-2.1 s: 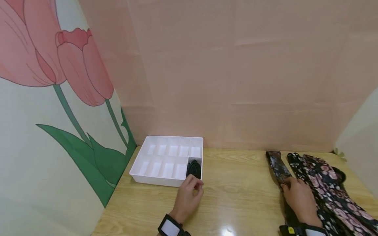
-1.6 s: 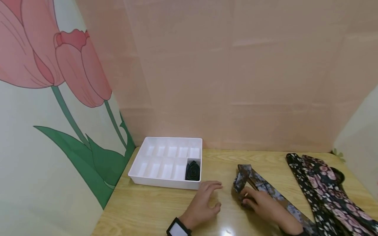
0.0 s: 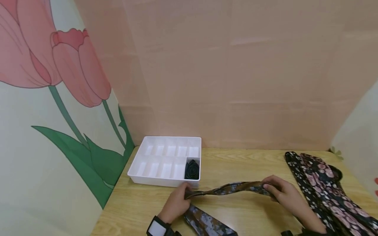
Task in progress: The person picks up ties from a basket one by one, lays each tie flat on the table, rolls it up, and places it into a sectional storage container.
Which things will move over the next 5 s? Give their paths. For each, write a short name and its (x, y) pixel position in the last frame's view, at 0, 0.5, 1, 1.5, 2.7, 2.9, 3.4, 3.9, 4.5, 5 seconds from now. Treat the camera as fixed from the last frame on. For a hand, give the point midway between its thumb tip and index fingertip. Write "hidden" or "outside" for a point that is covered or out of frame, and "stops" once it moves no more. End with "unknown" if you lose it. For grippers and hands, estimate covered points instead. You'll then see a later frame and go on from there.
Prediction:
brown tie with grey-blue flowers: (230, 189) (224, 196) (218, 193) (216, 197) (214, 204) (214, 204) (197, 201) (205, 203) (203, 203) (202, 202)
left hand: (200, 195) (181, 202) (159, 190) (146, 183) (166, 202) (177, 197) (246, 209) (282, 214) (281, 214) (277, 211)
right hand: (272, 184) (281, 192) (297, 206) (296, 213) (320, 212) (311, 210) (299, 210) (291, 209) (280, 205) (283, 208)

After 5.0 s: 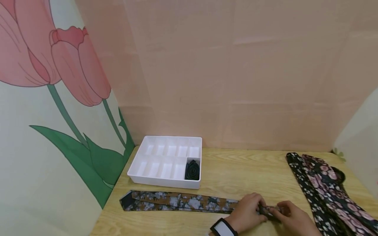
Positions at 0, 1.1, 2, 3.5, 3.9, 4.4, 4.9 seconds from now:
brown tie with grey-blue flowers: (201, 203) (200, 202) (202, 202) (206, 205) (240, 211) stops
left hand: (277, 213) (268, 211) (261, 213) (256, 212) (249, 211) stops
right hand: (284, 210) (270, 208) (263, 206) (255, 216) stops

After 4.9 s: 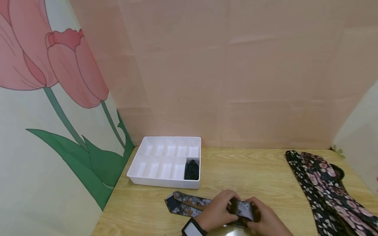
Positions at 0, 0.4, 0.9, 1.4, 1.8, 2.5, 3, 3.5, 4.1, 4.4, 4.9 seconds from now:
brown tie with grey-blue flowers: (242, 210) (242, 212) (240, 210) (239, 211) (237, 211) (238, 215) (238, 216) (234, 214) (232, 216) (232, 217) (228, 216)
left hand: (250, 209) (254, 211) (246, 212) (245, 212) (239, 214) (244, 219) (245, 220) (239, 213) (237, 216) (242, 216) (239, 218)
right hand: (253, 213) (250, 214) (250, 212) (248, 213) (249, 214) (247, 216) (249, 217) (247, 214) (243, 216) (242, 217) (239, 218)

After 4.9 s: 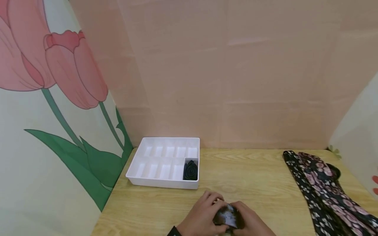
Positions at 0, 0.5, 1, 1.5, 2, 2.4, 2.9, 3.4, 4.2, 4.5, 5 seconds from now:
brown tie with grey-blue flowers: (227, 216) (222, 213) (221, 215) (213, 216) (211, 207) (211, 206) (210, 204) (179, 164) (176, 159) (178, 162) (178, 163)
left hand: (238, 219) (224, 217) (231, 218) (221, 210) (221, 209) (222, 209) (219, 205) (190, 166) (186, 162) stops
right hand: (238, 218) (235, 213) (231, 217) (227, 213) (226, 208) stops

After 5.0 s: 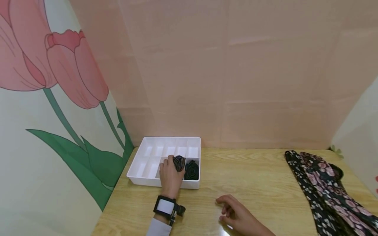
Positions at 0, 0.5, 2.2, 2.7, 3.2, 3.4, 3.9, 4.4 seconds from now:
black tie with pink flowers: (330, 189) (330, 189) (326, 182) (324, 179) (293, 174) (267, 182) (232, 195) (232, 200)
left hand: (189, 164) (191, 166) (198, 181) (204, 186) (217, 195) (229, 202) (235, 195) (242, 204)
right hand: (227, 209) (227, 209) (345, 200) (342, 201) (300, 191) (274, 190) (242, 201) (236, 210)

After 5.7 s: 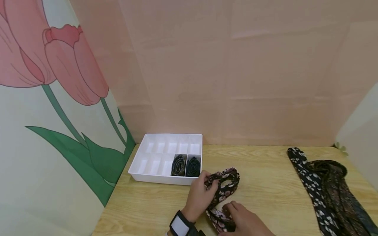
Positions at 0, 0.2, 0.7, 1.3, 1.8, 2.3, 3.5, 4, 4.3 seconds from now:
black tie with pink flowers: (220, 193) (211, 193) (204, 188) (198, 187) (216, 199) (216, 206) stops
left hand: (226, 179) (210, 171) (182, 162) (157, 162) (133, 173) (133, 184) (126, 187) (131, 186) (133, 188)
right hand: (231, 220) (235, 223) (233, 224) (252, 219) (297, 207) (303, 211) (305, 213) (313, 206) unknown

